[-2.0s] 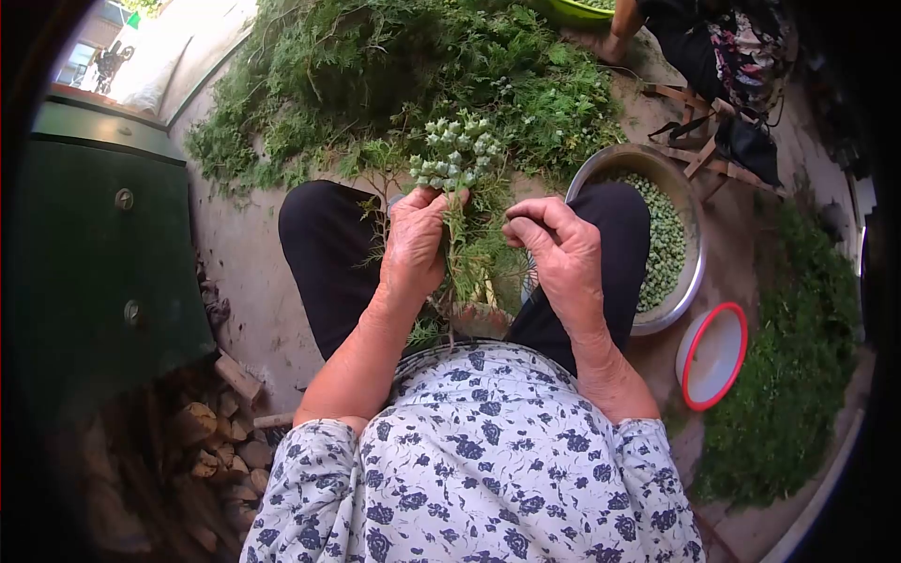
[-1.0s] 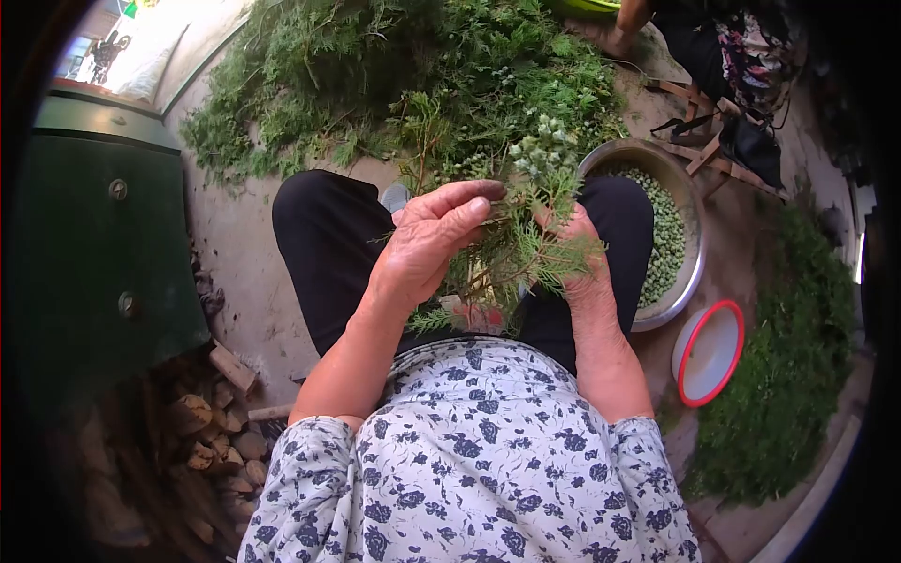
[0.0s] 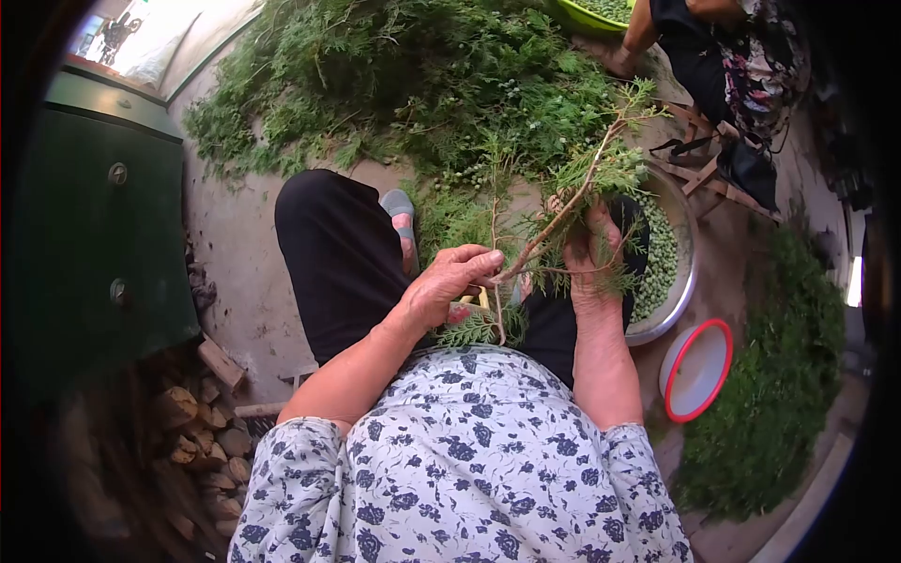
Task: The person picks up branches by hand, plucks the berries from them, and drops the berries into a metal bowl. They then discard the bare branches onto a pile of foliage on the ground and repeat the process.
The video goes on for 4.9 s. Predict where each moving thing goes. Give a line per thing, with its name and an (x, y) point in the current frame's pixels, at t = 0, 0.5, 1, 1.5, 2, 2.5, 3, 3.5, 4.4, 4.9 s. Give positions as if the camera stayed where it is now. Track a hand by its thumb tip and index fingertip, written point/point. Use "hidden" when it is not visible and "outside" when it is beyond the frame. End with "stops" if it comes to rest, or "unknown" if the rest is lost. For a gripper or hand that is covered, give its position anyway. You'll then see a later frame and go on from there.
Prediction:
cypress branch with green berries: (584, 190) (594, 190) (585, 194) (564, 194) (554, 189) (518, 189) (507, 196) (501, 195) (456, 172) (448, 173)
leafy cypress twig without berries: (493, 298) (408, 241) (241, 213) hidden hidden hidden hidden hidden hidden hidden
left hand: (495, 254)/(495, 268) (400, 202)/(405, 201) (244, 227)/(243, 220) (262, 231)/(262, 226) (341, 85)/(351, 74) (480, 189)/(474, 163) (486, 202)/(479, 182) (493, 216)/(496, 201) (472, 179)/(466, 166) (458, 170)/(467, 175)
right hand: (599, 202)/(585, 187) (598, 188)/(594, 174) (580, 203)/(572, 187) (560, 204)/(566, 188) (560, 216)/(557, 199) (527, 212)/(513, 198) (517, 210)/(508, 211) (510, 215)/(495, 206) (468, 255)/(487, 225) (501, 232)/(518, 252)

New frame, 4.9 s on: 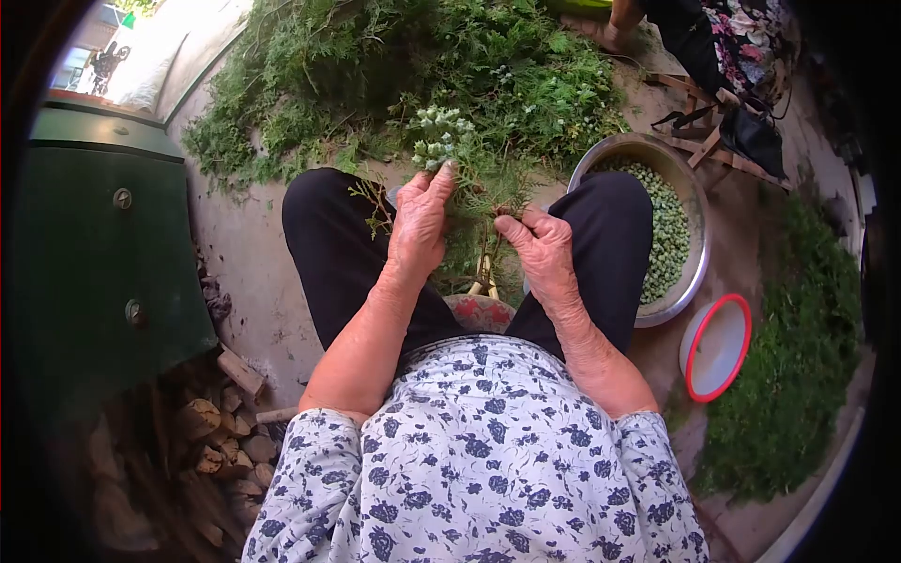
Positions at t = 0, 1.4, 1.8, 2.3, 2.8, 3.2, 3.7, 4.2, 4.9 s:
cypress branch with green berries: (438, 166) (515, 162) (476, 166) (464, 173) (470, 188) (468, 189) (462, 198) (484, 202) (472, 215)
left hand: (446, 162)/(458, 166) (502, 201)/(499, 182) (482, 184)/(487, 188) (470, 193)/(461, 211) (480, 209)/(478, 213) (481, 210)/(479, 207) (476, 214)/(474, 216) (490, 221)/(489, 223) (501, 241)/(497, 238)
right hand: (497, 221)/(516, 239) (509, 204)/(504, 205) (486, 220)/(480, 226) (539, 192)/(535, 188) (496, 207)/(502, 198) (490, 212)/(497, 193) (554, 194)/(555, 187) (606, 204)/(609, 184) (501, 233)/(510, 200)

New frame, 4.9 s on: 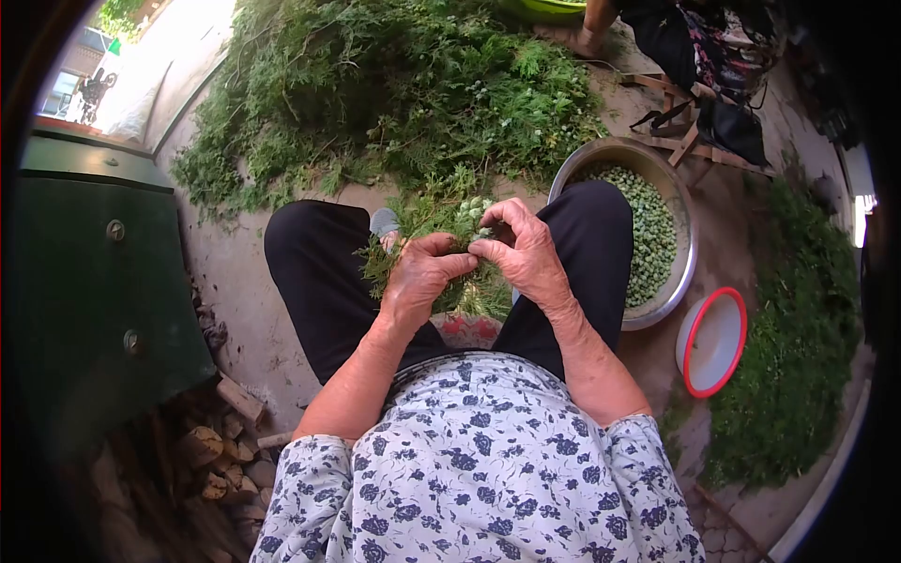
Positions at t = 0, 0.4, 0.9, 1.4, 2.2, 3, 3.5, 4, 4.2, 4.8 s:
cypress branch with green berries: (448, 236) (450, 241) (461, 241) (475, 253) (480, 267) (478, 272) (491, 265) (508, 265) (506, 268) (505, 287)
left hand: (477, 259)/(473, 256) (479, 263)/(473, 265) (481, 261)/(472, 268) (487, 286)/(487, 275) (490, 294)/(491, 284) (504, 293)/(484, 287) (490, 270)/(466, 272) (511, 275)/(488, 277) (518, 280)/(498, 280) (516, 290)/(500, 289)
right hand: (477, 251)/(484, 219) (482, 252)/(482, 226) (553, 195)/(552, 189) (639, 225)/(643, 203) (512, 273)/(512, 246) (557, 204)/(554, 210) (683, 235)/(685, 223) (640, 218)/(645, 199) (535, 256)/(566, 210) (624, 196)/(614, 221)

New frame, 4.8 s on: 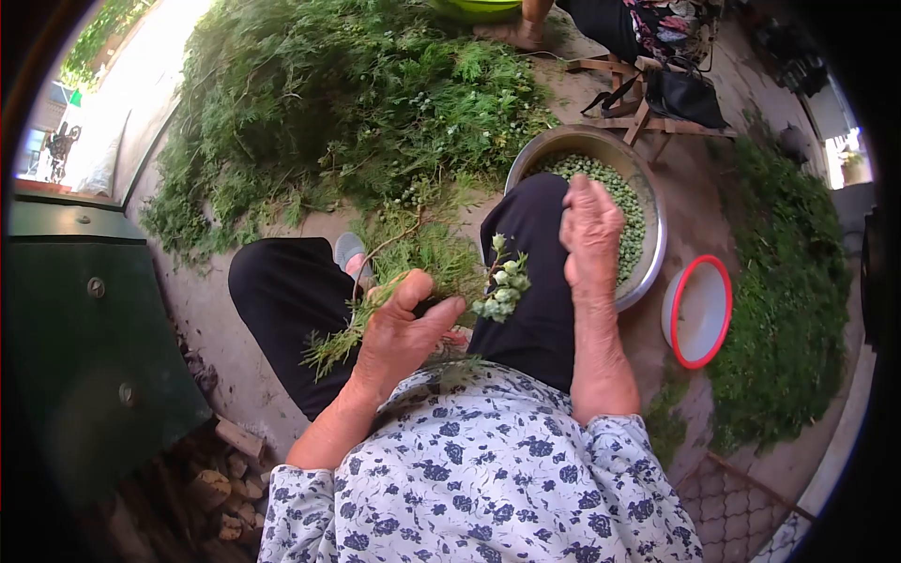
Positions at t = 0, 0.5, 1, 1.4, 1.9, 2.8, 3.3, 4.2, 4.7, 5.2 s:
cypress branch with green berries: (450, 298) (453, 277) (452, 287) (440, 280) (417, 277) (424, 277) (432, 273) (466, 281) (447, 277) (447, 274)
left hand: (462, 300)/(446, 301) (454, 288)/(442, 288) (455, 297)/(430, 300) (445, 293)/(425, 292) (430, 286)/(418, 291) (434, 280)/(426, 289) (441, 271)/(427, 293) (486, 288)/(476, 296) (459, 277)/(456, 281) (458, 272)/(451, 286)
right hand: (563, 187)/(558, 213) (613, 207)/(616, 197) (517, 209)/(515, 204) (488, 237)/(492, 227) (520, 209)/(511, 207) (621, 217)/(627, 198) (596, 203)/(605, 188) (544, 215)/(533, 218) (625, 218)/(634, 206) (509, 231)/(512, 238)

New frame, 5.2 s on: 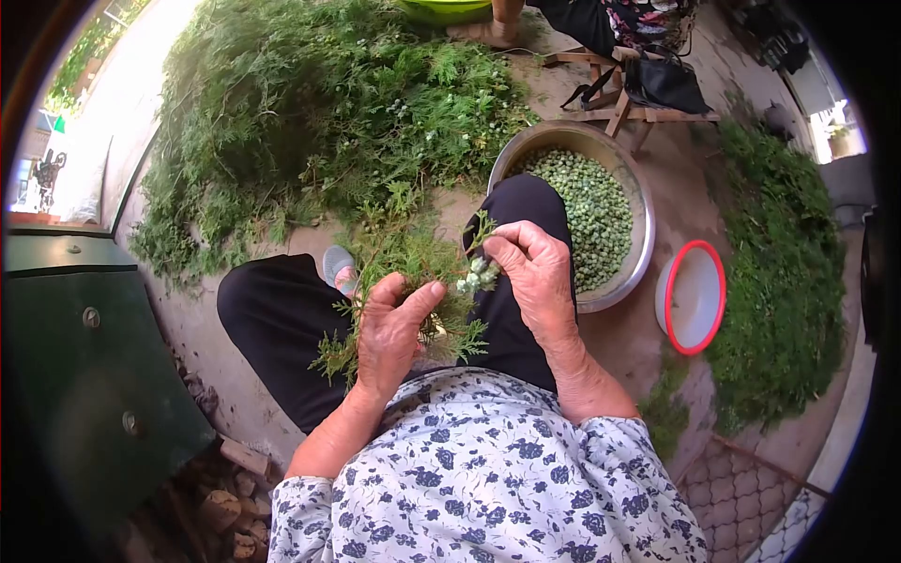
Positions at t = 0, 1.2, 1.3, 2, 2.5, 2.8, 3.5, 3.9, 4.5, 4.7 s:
cypress branch with green berries: (429, 289) (412, 289) (409, 291) (398, 295) (396, 300) (399, 302) (390, 295) (380, 297) (384, 295) (353, 294)
left hand: (440, 285)/(434, 300) (429, 274)/(427, 283) (430, 277)/(425, 287) (435, 282)/(431, 272) (436, 292)/(439, 284) (436, 299)/(441, 290) (425, 287)/(425, 281) (412, 284)/(405, 288) (412, 287)/(414, 286) (384, 281)/(369, 289)
right hand: (489, 240)/(493, 246) (460, 291)/(472, 235) (451, 293)/(454, 242) (441, 295)/(448, 268) (444, 277)/(441, 280) (450, 273)/(442, 277) (455, 264)/(447, 273) (480, 234)/(464, 241) (465, 243)/(459, 251) (480, 234)/(476, 232)

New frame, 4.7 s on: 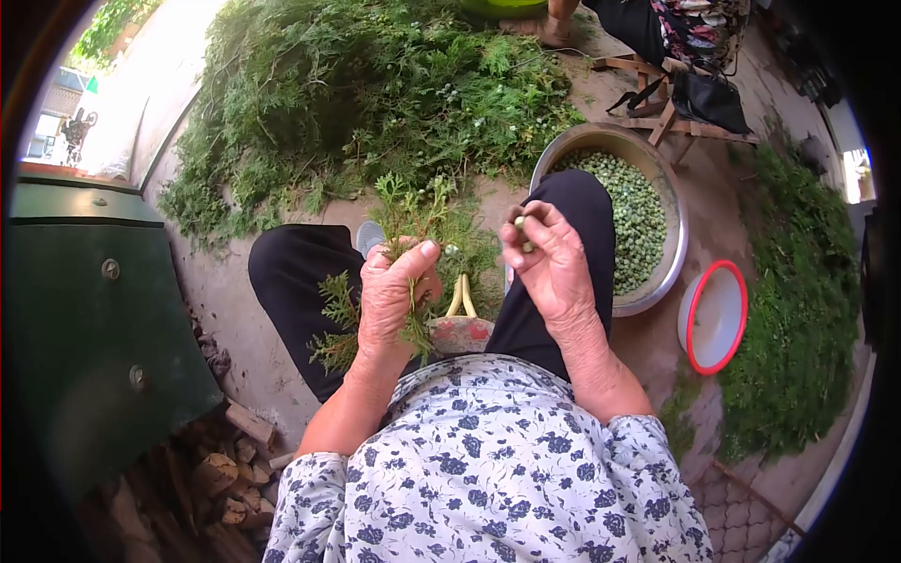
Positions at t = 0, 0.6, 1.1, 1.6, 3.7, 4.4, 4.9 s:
cypress branch with green berries: (401, 260) (414, 260) (405, 261) (329, 275) (277, 34) hidden hidden
left hand: (434, 251)/(418, 258) (446, 249)/(452, 252) (430, 234)/(436, 246) (301, 212)/(338, 226) (242, 112)/(248, 110) (231, 114)/(237, 115) (239, 111)/(246, 111)
right hand: (532, 218)/(529, 215) (481, 241)/(472, 240) (502, 240)/(494, 231) (689, 221)/(681, 214) (377, 27)/(376, 30) (449, 80)/(446, 83) (406, 167)/(403, 165)

